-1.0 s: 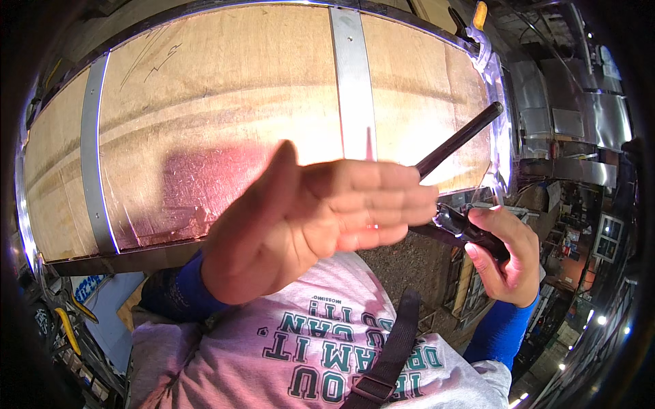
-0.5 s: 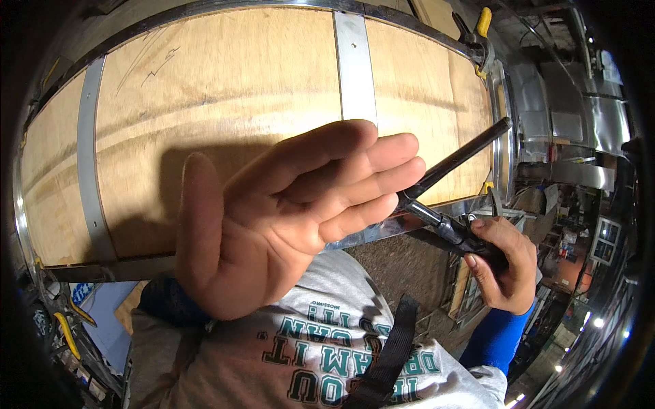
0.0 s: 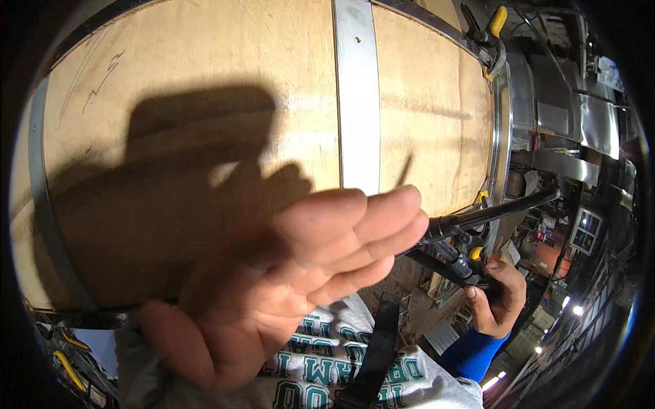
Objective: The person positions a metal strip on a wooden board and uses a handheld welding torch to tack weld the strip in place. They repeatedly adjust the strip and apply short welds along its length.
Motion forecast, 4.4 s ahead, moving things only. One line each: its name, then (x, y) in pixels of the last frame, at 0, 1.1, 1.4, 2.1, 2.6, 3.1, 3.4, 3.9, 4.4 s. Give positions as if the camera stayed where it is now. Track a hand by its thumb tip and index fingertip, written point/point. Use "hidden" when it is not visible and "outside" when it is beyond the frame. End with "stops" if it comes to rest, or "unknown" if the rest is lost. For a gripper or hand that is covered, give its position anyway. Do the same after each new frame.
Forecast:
black TIG welding torch: (450, 240) (448, 255) (448, 258) (446, 260) (446, 255) (451, 261) (445, 256) (451, 262) (449, 262)
left hand: (111, 299)/(338, 160) (324, 296)/(399, 279) (265, 280)/(403, 262) (261, 297)/(394, 264) (156, 272)/(327, 195) (227, 277)/(393, 243) (142, 258)/(316, 177) (207, 266)/(395, 241) (146, 256)/(369, 206)
right hand: (464, 289)/(485, 270) (455, 302)/(467, 285) (456, 299)/(471, 283) (452, 303)/(464, 285) (457, 300)/(476, 281) (452, 300)/(465, 283) (452, 302)/(470, 282) (451, 300)/(465, 283) (449, 300)/(463, 283)

